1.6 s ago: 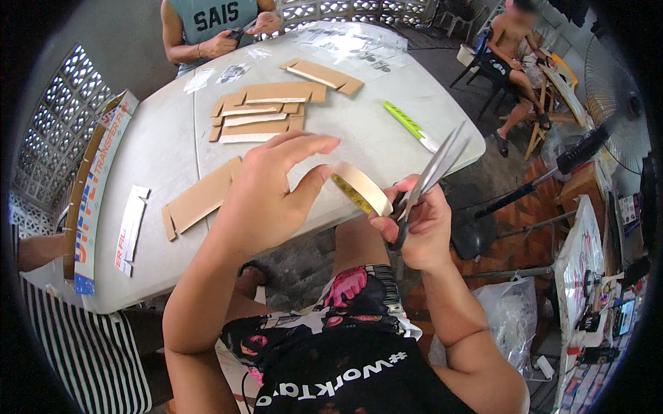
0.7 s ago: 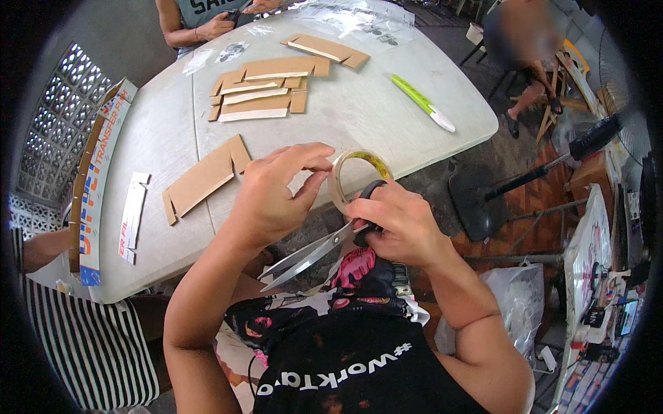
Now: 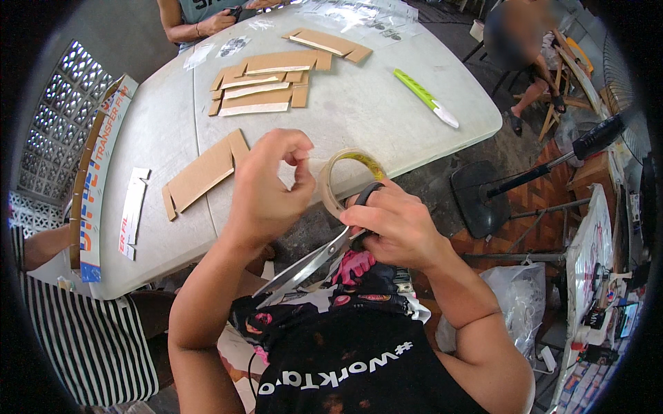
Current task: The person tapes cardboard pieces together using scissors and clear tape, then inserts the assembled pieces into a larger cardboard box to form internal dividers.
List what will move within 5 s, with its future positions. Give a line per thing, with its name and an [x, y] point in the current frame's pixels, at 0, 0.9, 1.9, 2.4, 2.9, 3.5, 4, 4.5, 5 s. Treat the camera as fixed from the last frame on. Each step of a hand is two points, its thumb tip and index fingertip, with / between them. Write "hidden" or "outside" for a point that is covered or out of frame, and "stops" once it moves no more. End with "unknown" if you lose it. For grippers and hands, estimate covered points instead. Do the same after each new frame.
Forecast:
tape roll with yellow core: [351, 182] [296, 256] [287, 265] [294, 269] [278, 272] [277, 270] [291, 296] [307, 294] [299, 300]
black-handled scissors: [331, 248] [374, 230] [307, 286] [313, 273] [301, 267] [312, 256] [275, 164] [241, 174] [357, 255]
left hand: [302, 168]/[308, 148] [285, 260]/[286, 267] [263, 243]/[258, 238] [256, 237]/[254, 238] [234, 198]/[225, 190] [260, 271]/[254, 250] [302, 292]/[299, 288] [312, 281]/[300, 277] [297, 289]/[300, 281]
right hand: [359, 230]/[343, 215] [331, 280]/[353, 226] [302, 301]/[301, 271] [305, 301]/[307, 267] [296, 308]/[294, 268] [301, 307]/[300, 262] [294, 204]/[296, 157] [273, 215]/[265, 156] [395, 282]/[374, 250]

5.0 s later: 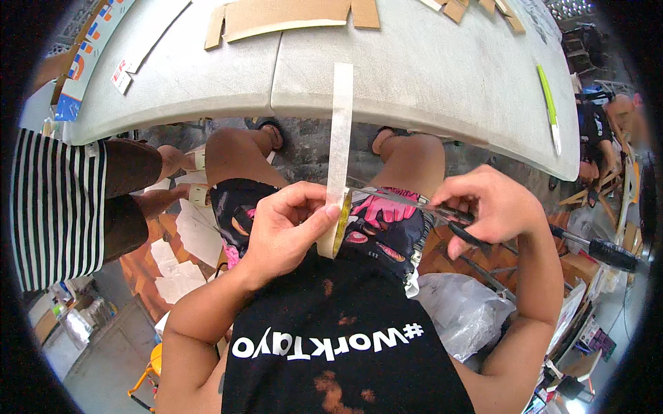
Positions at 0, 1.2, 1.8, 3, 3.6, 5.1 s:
tape roll with yellow core: [335, 226] [402, 225] [493, 84] stops
black-handled scissors: [425, 207] [552, 127] [550, 105] [555, 112] stops
cut strip of tape: hidden [348, 110] [348, 110] [348, 110] [346, 96] [330, 132]
notched cardboard divider with white printed back: [148, 37] [148, 37] [148, 37] [158, 38] [262, 68] [312, 34]
notched brown cardboard divider with taped edge: [290, 14] [290, 14] [320, 8] outside stops
left hand: [335, 210]/[339, 201] [403, 273]/[428, 239] [314, 45]/outside [150, 66]/[140, 58] [186, 106]/[200, 72] [292, 122]/[300, 119]
right hand: [447, 258]/[438, 209] [537, 173]/[542, 135] [557, 132]/[560, 123] [353, 142]/[343, 118] [353, 156]/[351, 142] [396, 155]/[413, 128]

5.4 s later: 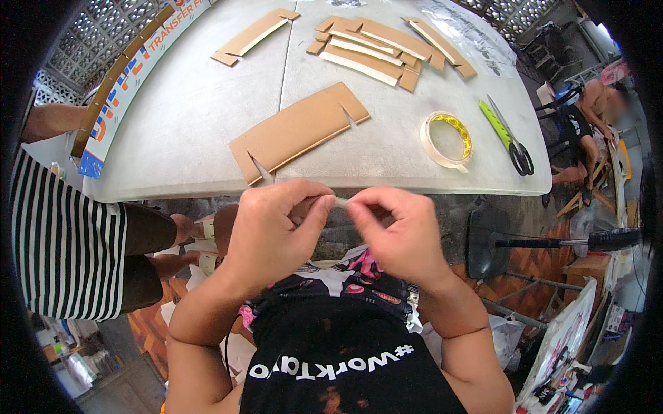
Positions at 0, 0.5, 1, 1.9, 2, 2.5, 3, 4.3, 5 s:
cut strip of tape: [341, 202] [368, 226] [335, 224] [327, 174] [327, 176] [326, 171] [325, 165] stops
notched cardboard divider with white printed back: [300, 132] [335, 147] [327, 148] stops
left hand: [326, 198]/[322, 191] [344, 229]/[346, 160] [297, 229]/[299, 217] [275, 177]/[269, 152] [275, 181]/[269, 156] [275, 180]/[267, 161] [269, 168]/[265, 153] [274, 165]/[262, 157] [273, 170]/[264, 162]
right hand: [346, 218]/[357, 194] [381, 219]/[381, 209] [372, 225]/[373, 219] [380, 165]/[381, 161] [381, 166]/[383, 163] [379, 167]/[385, 165] [376, 166]/[382, 164] [376, 166]/[384, 163] [377, 171]/[383, 170]

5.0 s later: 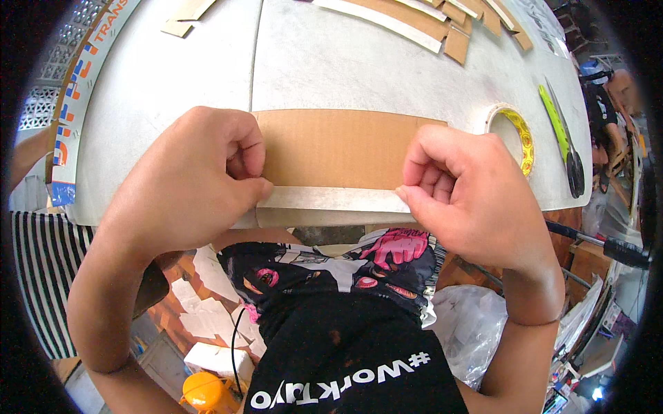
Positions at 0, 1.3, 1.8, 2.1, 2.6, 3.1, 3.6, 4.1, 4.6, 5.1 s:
cut strip of tape: [334, 199] [389, 203] [355, 196] [339, 195] [365, 192] [352, 190] [363, 184] [339, 182] [340, 180] [330, 180]
notched cardboard divider with white printed back: [334, 152] [343, 154] [340, 149] [339, 150] [344, 142] [346, 147] [357, 141] [339, 143] [333, 141] [325, 143]
left hand: [254, 190]/[239, 182] [344, 233]/[364, 192] [292, 228]/[308, 195] [266, 216]/[274, 195] [310, 222]/[346, 191] [293, 222]/[316, 190] [341, 187]/[336, 173] [287, 186]/[273, 176] [285, 175]/[284, 142] [210, 145]/[224, 114]
right hand: [409, 190]/[418, 189] [440, 187]/[444, 183] [424, 213]/[416, 188] [428, 213]/[415, 185] [385, 215]/[394, 181] [378, 209]/[394, 180] [386, 188]/[398, 175] [387, 181]/[405, 171] [337, 179]/[374, 162] [374, 145]/[393, 136]

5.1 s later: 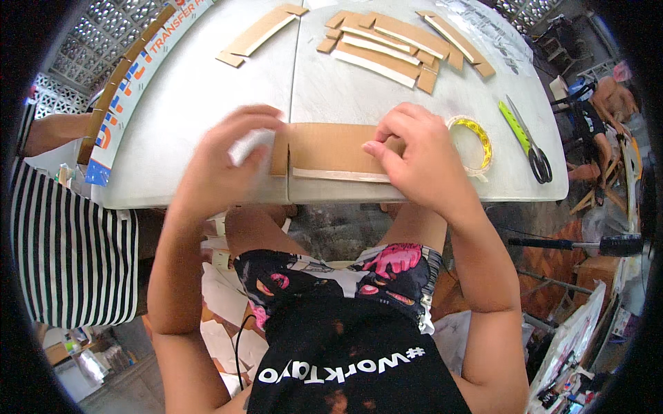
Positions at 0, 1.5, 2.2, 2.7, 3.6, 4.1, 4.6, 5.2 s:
cut strip of tape: [340, 175] [349, 180] [327, 128] [334, 112] [369, 95] [341, 101] [298, 76] [304, 71]
notched cardboard divider with white printed back: [337, 150] [345, 153] [350, 113] [362, 102] [399, 67] [343, 63] [297, 43] [299, 42]
long printed cardboard box: [133, 78] [148, 104] [179, 139] [165, 140] [252, 186] [260, 204] [253, 211] [260, 196]
left hand: [255, 146]/[270, 124] [165, 125]/[157, 117] [149, 121]/[147, 116] [136, 143]/[141, 132] [169, 215]/[170, 191] [207, 199]/[200, 187] [240, 113]/[233, 83] [244, 57]/[252, 51]
right hand: [370, 150]/[382, 145] [391, 157]/[388, 124] [382, 136]/[384, 118] [396, 132]/[396, 113] [460, 117]/[474, 86] [408, 77]/[408, 51] [362, 31]/[360, 19] [339, 25]/[339, 12]

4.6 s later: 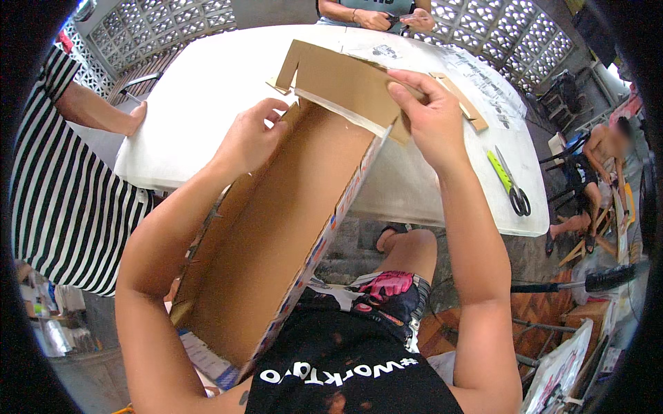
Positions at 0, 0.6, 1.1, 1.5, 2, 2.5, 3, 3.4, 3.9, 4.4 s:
cut strip of tape: [340, 112] [340, 110] [338, 115] [342, 125] [344, 130] [354, 135] [354, 137] [365, 138] [373, 143] [368, 144]
notched cardboard divider with white printed back: [344, 87] [341, 86] [341, 96] [347, 107] [352, 114] [367, 116] [371, 119] [385, 120] [389, 126] [385, 128]
long printed cardboard box: [280, 212] [288, 200] [288, 193] [299, 199] [298, 199] [298, 199] [295, 197] [309, 195] [312, 205] [315, 204]
left hand: [283, 132]/[280, 106] [293, 88]/[299, 84] [288, 94]/[298, 87] [285, 102]/[300, 96] [290, 90]/[302, 70] [335, 105]/[343, 92] [339, 114]/[348, 110] [359, 109]/[368, 104] [361, 107]/[372, 102] [349, 112]/[362, 108]
right hand: [390, 87]/[390, 78] [375, 80]/[375, 69] [387, 111]/[386, 104] [394, 124]/[399, 117] [393, 135]/[400, 131] [403, 140]/[405, 134] [402, 141]/[383, 105] [409, 146]/[395, 118] [415, 151]/[404, 136] [406, 146]/[390, 130]

